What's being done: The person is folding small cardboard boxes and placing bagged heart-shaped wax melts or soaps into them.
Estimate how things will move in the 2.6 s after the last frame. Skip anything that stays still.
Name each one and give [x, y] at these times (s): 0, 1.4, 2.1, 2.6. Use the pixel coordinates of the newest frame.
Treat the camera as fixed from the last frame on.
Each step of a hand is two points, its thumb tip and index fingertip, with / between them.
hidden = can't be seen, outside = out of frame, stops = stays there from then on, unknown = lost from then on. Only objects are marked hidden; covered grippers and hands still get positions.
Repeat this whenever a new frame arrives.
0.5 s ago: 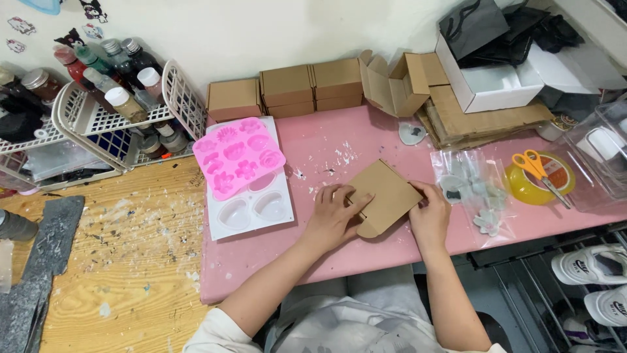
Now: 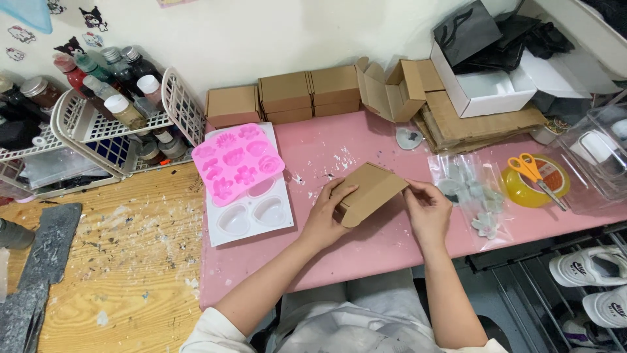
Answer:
small brown cardboard box: [369, 193] [361, 186] stops
left hand: [358, 225]/[356, 187] [355, 207]/[336, 178] [353, 206]/[338, 183] [348, 211]/[337, 184]
right hand: [407, 190]/[407, 180] [389, 166]/[390, 162] [388, 165]/[390, 162] [340, 206]/[356, 195]

